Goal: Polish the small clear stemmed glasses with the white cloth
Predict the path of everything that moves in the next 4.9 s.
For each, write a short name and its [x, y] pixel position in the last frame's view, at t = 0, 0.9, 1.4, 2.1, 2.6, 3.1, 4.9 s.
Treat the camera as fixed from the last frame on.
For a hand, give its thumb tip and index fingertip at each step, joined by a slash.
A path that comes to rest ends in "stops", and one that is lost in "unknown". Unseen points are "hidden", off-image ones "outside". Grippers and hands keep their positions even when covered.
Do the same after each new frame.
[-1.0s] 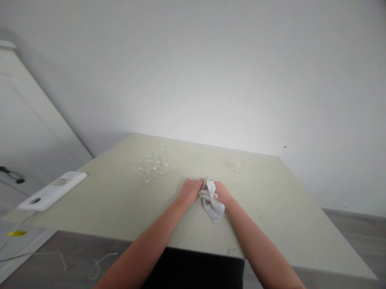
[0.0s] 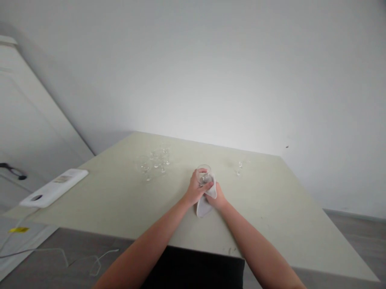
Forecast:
white cloth: [206, 201] [206, 199] [211, 199] [204, 206] [201, 187] [200, 188] hidden
small clear stemmed glass: [204, 181] [203, 176] [201, 172] [223, 167] [239, 173] hidden [240, 175]
small clear stemmed glass: [147, 170] [147, 170] [147, 170] [147, 170] [147, 170] [147, 170] [200, 177]
right hand: [201, 190]/[200, 189] [202, 188]/[203, 190] [208, 182]/[207, 184] [200, 182]/[199, 181] [222, 171]/[230, 161] [230, 179]/[229, 175] unknown

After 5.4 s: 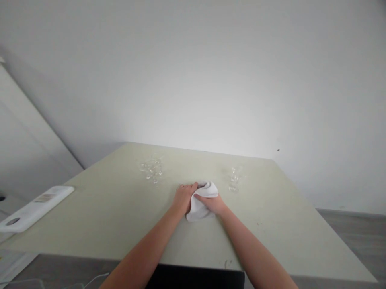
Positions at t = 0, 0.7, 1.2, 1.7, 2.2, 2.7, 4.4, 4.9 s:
small clear stemmed glass: [196, 192] [196, 190] [198, 188] [197, 190] [197, 190] [197, 190] [199, 194] [189, 179]
left hand: [194, 190]/[197, 188] [195, 189]/[196, 188] [197, 189]/[198, 188] [196, 188]/[197, 187] [197, 189]/[197, 187] [197, 189]/[198, 187] [195, 194]/[199, 192] [200, 184]/[195, 179]
right hand: [197, 195]/[197, 189] [199, 189]/[198, 188] [202, 185]/[199, 189] [199, 192]/[198, 191] [199, 193]/[198, 191] [199, 193]/[199, 191] [199, 198]/[203, 200] [196, 196]/[197, 187]

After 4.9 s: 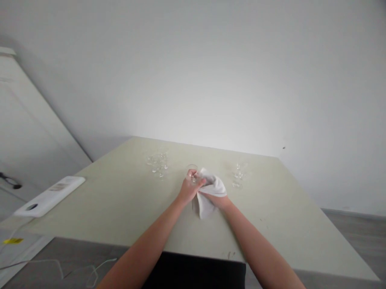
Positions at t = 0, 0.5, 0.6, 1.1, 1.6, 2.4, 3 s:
white cloth: [209, 193] [210, 206] [208, 200] [204, 206] [207, 207] [205, 201] [211, 206]
small clear stemmed glass: [194, 175] [202, 178] [201, 179] [202, 180] stops
left hand: [205, 180]/[199, 175] [198, 175]/[201, 171] [202, 178]/[201, 172] [200, 177]/[202, 171] [199, 177]/[202, 174] [202, 180]/[202, 175] [201, 182]/[206, 174]
right hand: [200, 191]/[201, 183] [201, 191]/[202, 193] [199, 192]/[201, 192] [199, 193]/[199, 194] [198, 194]/[196, 193] [199, 191]/[195, 188] [200, 195]/[197, 194]

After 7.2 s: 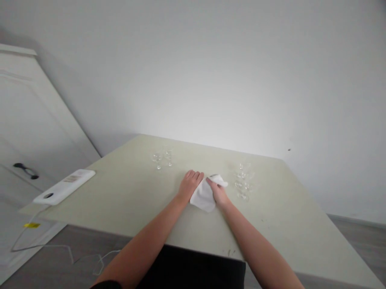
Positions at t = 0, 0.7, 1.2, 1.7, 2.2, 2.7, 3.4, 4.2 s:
white cloth: [206, 194] [208, 199] [206, 194] [207, 196] [209, 198] [204, 196] [207, 200] [212, 187]
small clear stemmed glass: [201, 181] [203, 184] [201, 182] [201, 182] [200, 183] [202, 184] [203, 188] [198, 173]
left hand: [202, 182]/[203, 179] [201, 183]/[202, 182] [200, 182]/[200, 183] [202, 182]/[202, 183] [200, 182]/[201, 181] [200, 184]/[200, 182] [202, 185]/[204, 183] [205, 179]/[200, 172]
right hand: [206, 183]/[204, 181] [201, 190]/[202, 186] [200, 193]/[201, 183] unknown

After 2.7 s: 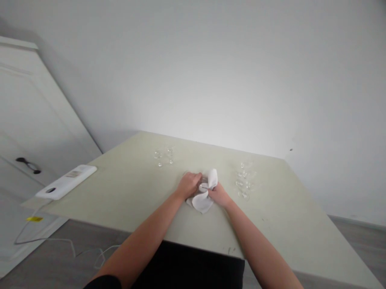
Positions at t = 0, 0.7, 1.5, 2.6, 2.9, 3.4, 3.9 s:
white cloth: [204, 194] [207, 198] [213, 185] [208, 192] [210, 192] [206, 193] [209, 190]
small clear stemmed glass: [202, 182] [203, 186] [199, 171] [201, 175] stops
left hand: [201, 182]/[201, 181] [202, 184]/[204, 181] [205, 177]/[201, 170] [201, 175]/[203, 168] [199, 172]/[204, 167] [204, 175]/[204, 170] [201, 173]/[202, 168]
right hand: [204, 186]/[202, 183] [208, 189]/[206, 192] [216, 177]/[212, 176] [201, 190]/[203, 188] [202, 188]/[203, 188] [201, 192]/[202, 190] [203, 186]/[202, 181]

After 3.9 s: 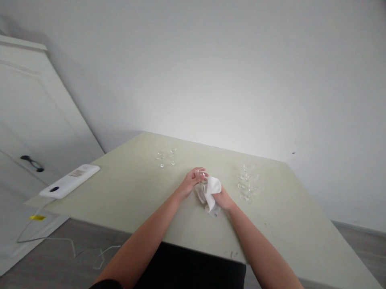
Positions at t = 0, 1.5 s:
white cloth: [211, 193] [211, 206]
small clear stemmed glass: [202, 177] [231, 164]
left hand: [204, 176]/[205, 171] [241, 170]/[234, 157]

